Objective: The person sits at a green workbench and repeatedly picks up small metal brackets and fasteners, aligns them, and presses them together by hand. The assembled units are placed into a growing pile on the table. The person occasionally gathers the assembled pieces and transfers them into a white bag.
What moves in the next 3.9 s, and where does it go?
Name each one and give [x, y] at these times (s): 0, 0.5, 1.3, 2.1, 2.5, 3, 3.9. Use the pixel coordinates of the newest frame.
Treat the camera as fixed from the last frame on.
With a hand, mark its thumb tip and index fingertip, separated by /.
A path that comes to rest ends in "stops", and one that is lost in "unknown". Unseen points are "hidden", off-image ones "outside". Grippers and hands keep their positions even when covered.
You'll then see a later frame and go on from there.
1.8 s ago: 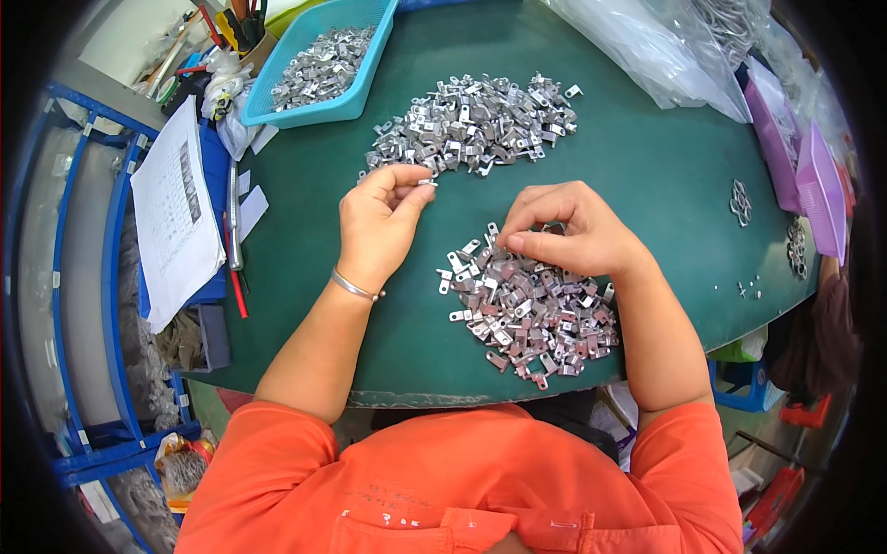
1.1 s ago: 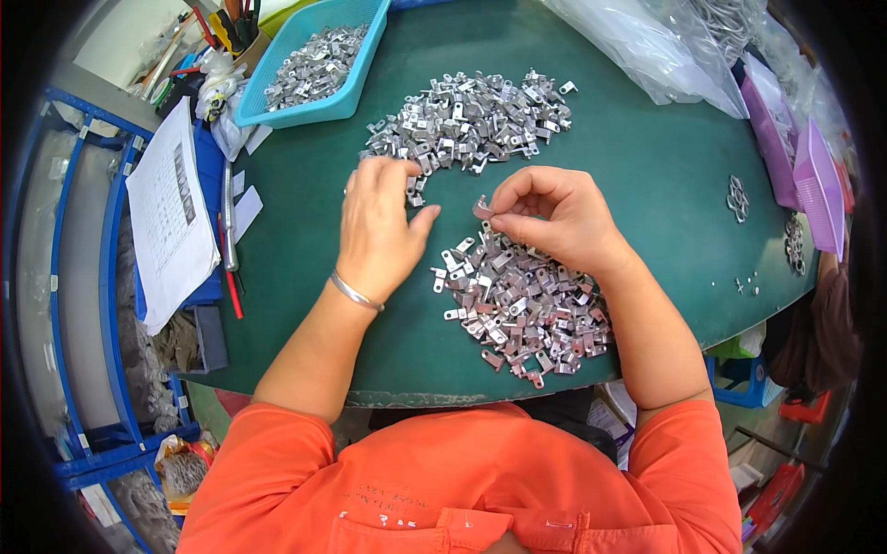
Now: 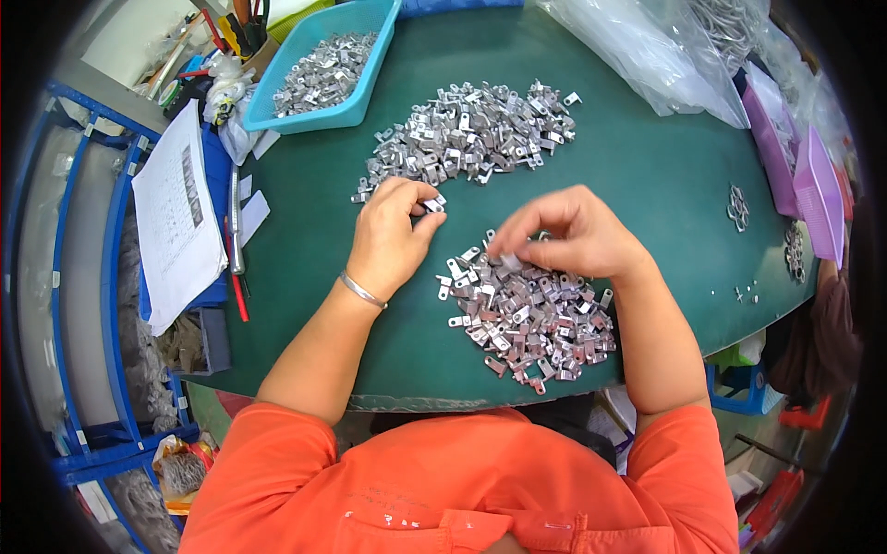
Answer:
small metal L-bracket: [434, 204] [496, 220] [494, 232] hidden hidden hidden hidden
small metal L-bracket: hidden hidden hidden hidden hidden [520, 200] [530, 241]
left hand: [436, 216]/[432, 194] [476, 238]/[480, 196] [472, 226]/[469, 222] [440, 216]/[432, 195] [442, 214]/[434, 200] [464, 206]/[472, 194] [489, 263]/[488, 202]
right hand: [526, 254]/[509, 249] [502, 233]/[493, 216] [502, 241]/[496, 219] [509, 185]/[500, 177] [508, 179]/[501, 175] [531, 197]/[523, 192] [551, 249]/[540, 224]

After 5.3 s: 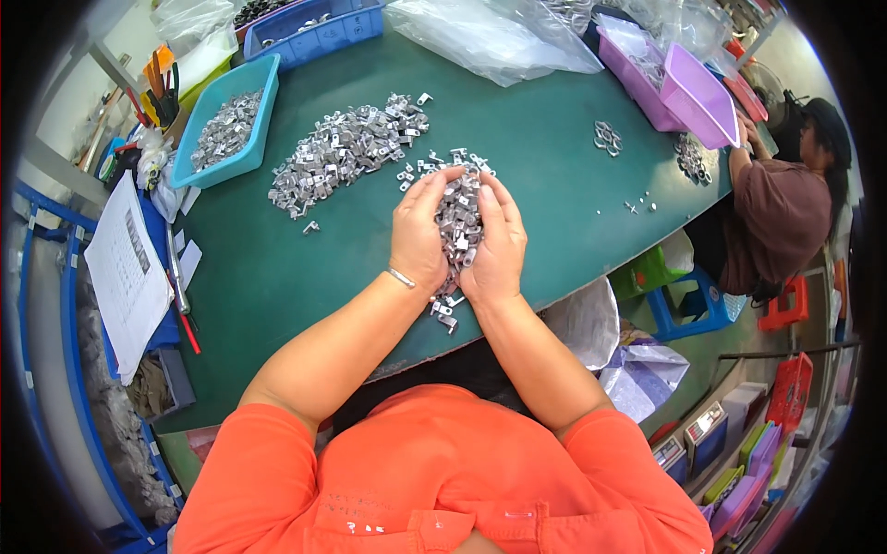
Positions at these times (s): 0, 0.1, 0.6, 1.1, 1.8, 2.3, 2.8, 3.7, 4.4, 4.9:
large bunch of metal brackets: [460, 222] [478, 211] [613, 256] [582, 301] hidden hidden hidden hidden hidden hidden
handful of metal brackets: hidden hidden [420, 281] [420, 281] [448, 242] [581, 296] hidden hidden hidden hidden
handful of metal brackets: hidden hidden hidden hidden hidden hidden [464, 205] [507, 228] [569, 302] hidden
handful of metal brackets: hidden hidden [454, 177] [454, 177] [454, 177] [454, 177] [454, 177] [472, 218] stops
white woven bag: [585, 323] [585, 323] [585, 323] [585, 323] [586, 318] [547, 352] [555, 339] [561, 332] [549, 343] [553, 341]
left hand: [436, 174]/[461, 169] [463, 170]/[478, 165] [610, 235]/[613, 225] [579, 295]/[579, 285] [544, 343]/[544, 332] [541, 368]/[515, 366] [527, 368]/[525, 366] [531, 372]/[522, 370] [540, 375]/[519, 375] [541, 375]/[519, 372]
right hand: [490, 188]/[484, 173] [502, 178]/[497, 170] [633, 242]/[629, 234] [594, 286]/[585, 276] [407, 293]/[405, 276] [557, 318]/[553, 307] [542, 273]/[547, 219] [522, 236]/[508, 211] [562, 309]/[554, 300] [494, 264]/[492, 241]

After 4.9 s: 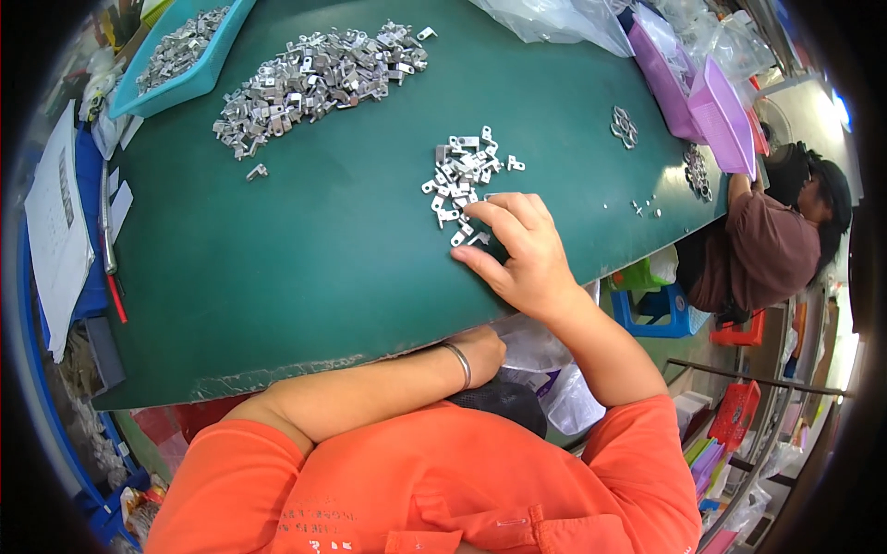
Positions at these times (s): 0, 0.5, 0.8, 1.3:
handful of metal brackets: [464, 175] [464, 175] [454, 196] [553, 305]
right hand: [478, 246]/[482, 218] [529, 188]/[525, 163] [445, 226]/[435, 196] [549, 336]/[546, 331]

